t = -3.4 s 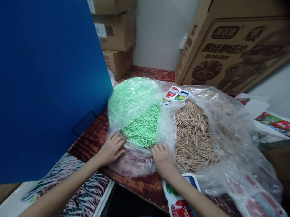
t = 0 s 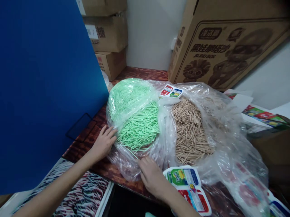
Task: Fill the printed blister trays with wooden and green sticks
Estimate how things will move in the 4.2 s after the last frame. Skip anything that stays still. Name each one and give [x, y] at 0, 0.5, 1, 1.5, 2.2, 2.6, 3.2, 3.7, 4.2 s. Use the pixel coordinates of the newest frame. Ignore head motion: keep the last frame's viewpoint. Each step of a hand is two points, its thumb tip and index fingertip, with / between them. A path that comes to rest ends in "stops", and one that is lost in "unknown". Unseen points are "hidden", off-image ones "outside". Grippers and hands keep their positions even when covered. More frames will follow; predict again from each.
plastic bag of green sticks: [134, 124] [133, 121] [134, 117] [134, 118] [134, 117] [136, 119] [135, 121] [132, 120] [133, 118]
left hand: [111, 141]/[116, 143] [110, 125]/[112, 125] [99, 121]/[102, 119] [127, 144]/[130, 135] [115, 132]/[110, 122] [146, 172]/[152, 163] [169, 157]/[173, 147] [160, 154]/[167, 148] [171, 178]/[170, 167]
right hand: [142, 170]/[136, 163] [118, 141]/[117, 138] [131, 137]/[127, 137] [134, 148]/[129, 142] [141, 159]/[135, 156] [192, 175]/[193, 162] [184, 180]/[186, 163] [181, 174]/[184, 161] [208, 166]/[204, 163]

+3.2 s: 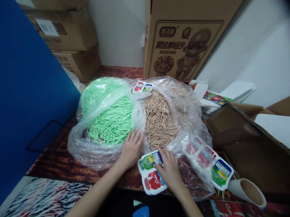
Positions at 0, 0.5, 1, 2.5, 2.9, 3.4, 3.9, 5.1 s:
stack of printed blister packs: [153, 172] [149, 169] [152, 171] [131, 170] [116, 163] stops
printed cola and lime blister pack: hidden hidden hidden [133, 159] [130, 157] [128, 162] [129, 165] [148, 181]
left hand: [143, 146]/[145, 136] [135, 146]/[141, 139] [146, 163]/[145, 154] [128, 150]/[128, 153] [125, 148]/[124, 153] [123, 150]/[122, 158] [119, 153]/[119, 162] [142, 171]/[147, 171]
right hand: [157, 162]/[158, 148] [153, 158]/[155, 146] [174, 146]/[171, 144] [139, 144]/[136, 142] [133, 143]/[139, 149] [129, 144]/[135, 151] [100, 136]/[99, 131] [108, 123]/[108, 123]

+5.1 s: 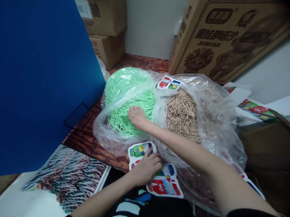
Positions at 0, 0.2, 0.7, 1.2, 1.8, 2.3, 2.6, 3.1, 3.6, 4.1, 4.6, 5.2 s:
printed cola and lime blister pack: [163, 180] [156, 177] [156, 172] [126, 100] [122, 101] [132, 97] [129, 124] [129, 129] [126, 129] [136, 138] [140, 145] [154, 163]
bunch of green sticks: hidden hidden [140, 106] [140, 119] [147, 107] [144, 108] [148, 111] [151, 129] [157, 154] [157, 157] [156, 157] [173, 143]
left hand: [158, 169]/[163, 170] [151, 164]/[156, 166] [150, 158]/[153, 161] [129, 102]/[130, 102] [125, 103]/[126, 102] [132, 100]/[132, 102] [131, 123]/[135, 120] [134, 131]/[140, 127] [131, 130]/[136, 131] [139, 138]/[138, 139] [135, 139]/[134, 135] [144, 151]/[147, 152]
right hand: [131, 116]/[129, 115] [133, 111]/[132, 110] [139, 105]/[139, 106] [136, 117]/[138, 117] [140, 99]/[143, 104] [137, 108]/[141, 110] [144, 107]/[145, 110] [149, 128]/[147, 129] [152, 153]/[150, 155] [153, 156]/[148, 157] [153, 155]/[148, 156] [173, 138]/[171, 138]

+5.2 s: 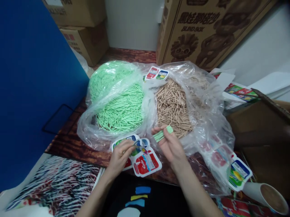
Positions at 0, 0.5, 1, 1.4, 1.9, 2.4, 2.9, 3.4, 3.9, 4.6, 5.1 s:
printed cola and lime blister pack: [145, 157] [148, 154] [150, 154] [147, 153] [149, 154] [141, 150] [142, 155] [140, 154] [133, 148] stops
bunch of green sticks: [163, 134] [148, 134] [147, 145] hidden hidden hidden hidden hidden hidden hidden hidden
bunch of brown wooden sticks: hidden hidden hidden hidden hidden hidden hidden [173, 125] [162, 145] [152, 152] [153, 153]
left hand: [134, 147]/[138, 147] [137, 145]/[140, 144] [146, 153]/[146, 149] [146, 148]/[145, 150] [153, 152]/[151, 151] [144, 146]/[138, 151] [143, 149]/[140, 154] [143, 150]/[141, 151] [135, 145]/[134, 146] [138, 147]/[136, 145] unknown
right hand: [163, 129]/[161, 129] [148, 135]/[143, 132] [150, 144]/[143, 145] [152, 146]/[155, 154] [157, 143]/[157, 150] [171, 134]/[166, 132] [169, 131]/[168, 133] [172, 118]/[173, 120] [160, 146]/[155, 143] [150, 151]/[146, 154] unknown

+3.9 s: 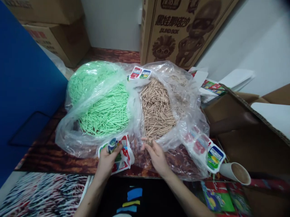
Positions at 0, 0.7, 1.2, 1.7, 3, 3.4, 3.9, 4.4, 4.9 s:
printed cola and lime blister pack: [121, 149] [119, 150] [118, 149] [117, 149] hidden [128, 157] [135, 158] [132, 151] [110, 152]
bunch of brown wooden sticks: [148, 142] [140, 150] [140, 151] [140, 152] [145, 146] [146, 144] [146, 135] [136, 144] hidden
right hand: [146, 143]/[142, 141] [137, 150]/[133, 153] unknown

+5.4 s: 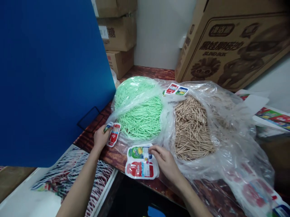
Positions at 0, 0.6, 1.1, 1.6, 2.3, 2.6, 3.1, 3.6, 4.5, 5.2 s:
stack of printed blister packs: [142, 162] [143, 161] [145, 161] [143, 162] [148, 160] [148, 161] [147, 166] stops
bunch of green sticks: hidden hidden [149, 102] [154, 124] [166, 155] [168, 165] [168, 166] [167, 164] stops
left hand: [112, 129]/[111, 129] [134, 147]/[136, 144] [141, 149]/[144, 149] [145, 118]/[141, 111] [148, 147]/[151, 142] [144, 156]/[145, 150] [144, 148]/[142, 148] [141, 143]/[141, 144] [140, 145]/[137, 150] [143, 143]/[142, 147]
right hand: [152, 150]/[148, 152] [140, 113]/[138, 114] [148, 107]/[147, 109] [149, 120]/[151, 120] [160, 154]/[157, 157] [163, 163]/[159, 162] [164, 164]/[158, 164] [163, 162]/[157, 163] stops

